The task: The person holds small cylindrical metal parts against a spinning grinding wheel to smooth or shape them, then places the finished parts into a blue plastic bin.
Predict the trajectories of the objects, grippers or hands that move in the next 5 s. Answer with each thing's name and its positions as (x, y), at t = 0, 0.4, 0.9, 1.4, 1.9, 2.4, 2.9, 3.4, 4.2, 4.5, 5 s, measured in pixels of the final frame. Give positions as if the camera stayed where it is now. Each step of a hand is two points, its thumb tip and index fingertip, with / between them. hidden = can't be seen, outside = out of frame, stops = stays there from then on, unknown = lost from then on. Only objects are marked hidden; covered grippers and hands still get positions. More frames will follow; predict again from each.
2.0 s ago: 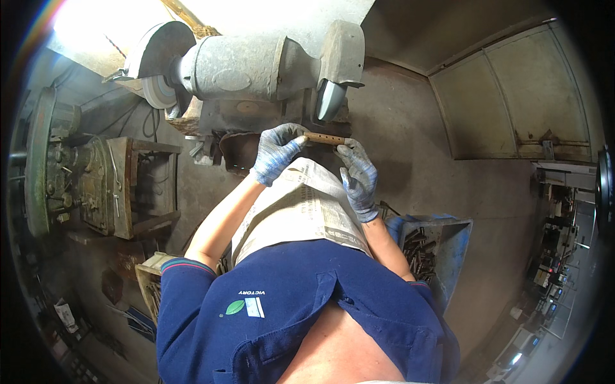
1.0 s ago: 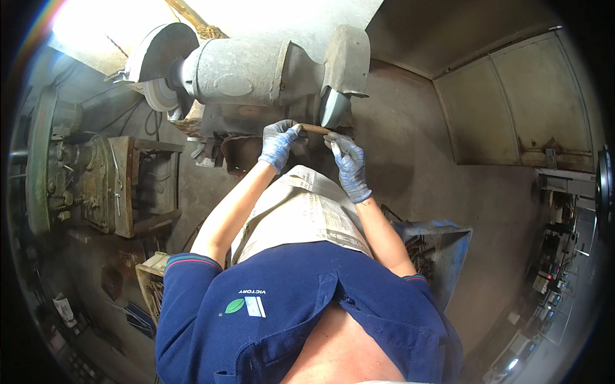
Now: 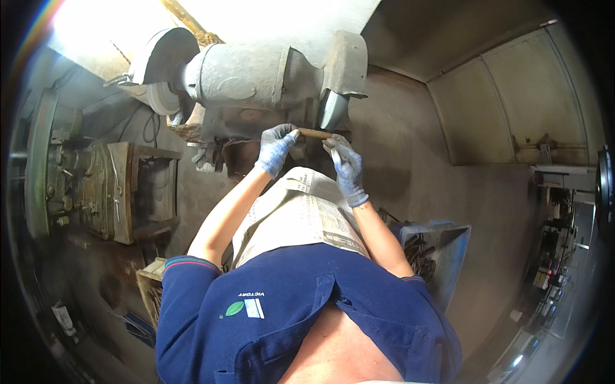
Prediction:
small metal tube with holes: (314, 133) (361, 181) hidden hidden hidden hidden hidden hidden hidden hidden hidden
small metal tube with holes: hidden hidden hidden hidden hidden hidden (156, 293) (305, 229) (337, 210) (337, 197) (353, 173)
left hand: (298, 132)/(301, 133) (329, 170)/(332, 169) (297, 185)/(299, 188) (179, 266)/(183, 263) (164, 311)/(158, 309) (162, 298)/(163, 297) (147, 299)/(148, 295) (280, 230)/(284, 209) (344, 194)/(356, 196) (333, 176)/(340, 177) (335, 172)/(337, 167)
right hand: (331, 151)/(328, 142) (356, 214)/(371, 197) (407, 263)/(415, 260) (342, 216)/(336, 214) (333, 215)/(331, 214) (348, 219)/(345, 216) (345, 227)/(342, 224) (337, 257)/(329, 236) (349, 229)/(351, 217) (355, 216)/(354, 206) (380, 191)/(371, 184)

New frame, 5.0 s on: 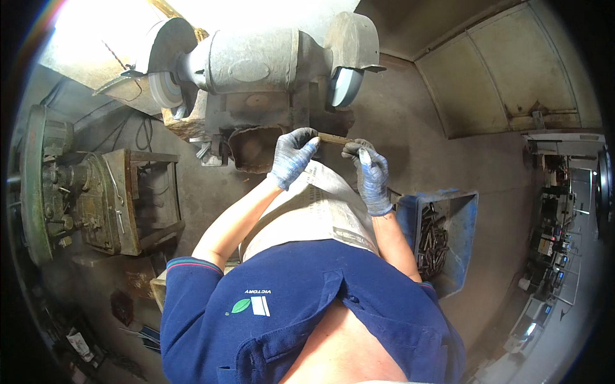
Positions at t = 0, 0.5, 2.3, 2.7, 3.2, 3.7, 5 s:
small metal tube with holes: (334, 139) (341, 117) (330, 112) (320, 110) (340, 128) (344, 125) (333, 113)
left hand: (318, 140)/(320, 137) (326, 117)/(329, 116) (315, 108)/(316, 110) (304, 111)/(306, 111) (313, 131)/(315, 126) (322, 122)/(323, 123) (319, 112)/(320, 113)
right hand: (360, 151)/(351, 146) (356, 132)/(355, 126) (350, 119)/(342, 117) (344, 122)/(336, 117) (358, 162)/(359, 138) (360, 155)/(359, 136) (348, 126)/(348, 119)

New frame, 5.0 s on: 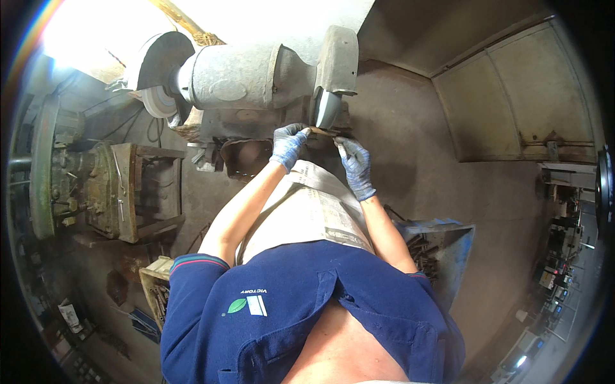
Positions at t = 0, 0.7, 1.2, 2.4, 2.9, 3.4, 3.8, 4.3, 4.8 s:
small metal tube with holes: (323, 132) (309, 135) (346, 181) hidden hidden hidden hidden hidden hidden
small metal tube with holes: hidden hidden hidden hidden hidden (157, 266) (257, 196) (302, 169) (318, 146)
left hand: (309, 129)/(310, 131) (292, 136)/(294, 133) (324, 172)/(329, 166) (180, 287)/(181, 286) (183, 279)/(183, 279) (157, 268)/(158, 264) (250, 203)/(257, 193) (279, 169)/(282, 161) (299, 145)/(302, 141)
right hand: (337, 147)/(337, 139) (321, 157)/(324, 144) (337, 223)/(357, 198) (329, 195)/(327, 187) (332, 201)/(332, 191) (315, 209)/(312, 200) (271, 219)/(267, 199) (308, 197)/(314, 181) (331, 173)/(330, 161)

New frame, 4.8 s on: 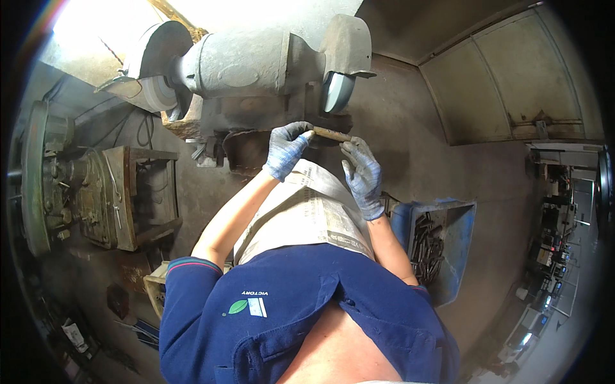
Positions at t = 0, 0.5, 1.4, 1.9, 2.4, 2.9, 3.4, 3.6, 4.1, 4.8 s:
small metal tube with holes: (331, 133) (339, 120) (335, 120) (311, 114) (329, 132) (335, 130) (335, 119) (332, 120) (335, 119) (319, 122)
left hand: (312, 133)/(314, 129) (323, 120)/(325, 119) (320, 116)/(322, 115) (297, 114)/(300, 113) (302, 131)/(307, 129) (314, 129)/(314, 125) (318, 121)/(319, 118) (317, 118)/(317, 116) (317, 117)/(319, 117) (299, 125)/(300, 122)
right hand: (345, 159)/(344, 147) (353, 136)/(353, 127) (348, 132)/(346, 128) (329, 131)/(324, 126) (342, 170)/(347, 143) (349, 158)/(351, 140) (349, 137)/(350, 126) (347, 135)/(347, 125) (350, 131)/(346, 127) (335, 143)/(334, 130)

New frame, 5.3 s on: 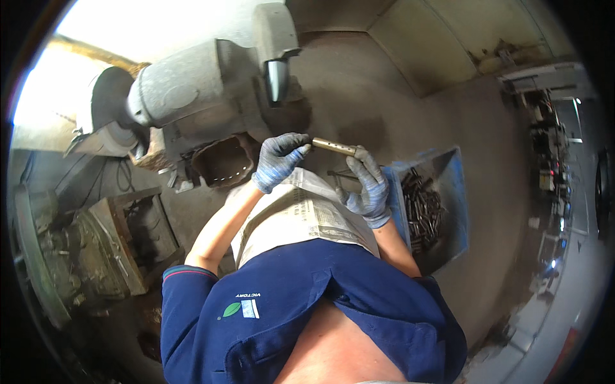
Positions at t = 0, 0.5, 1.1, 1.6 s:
left hand: (305, 147)/(307, 139) (234, 181)/(236, 178) (200, 321)/(200, 320) (193, 318)/(190, 318)
right hand: (340, 186)/(353, 157) (410, 198)/(413, 192) (334, 154)/(330, 149) (338, 156)/(334, 151)

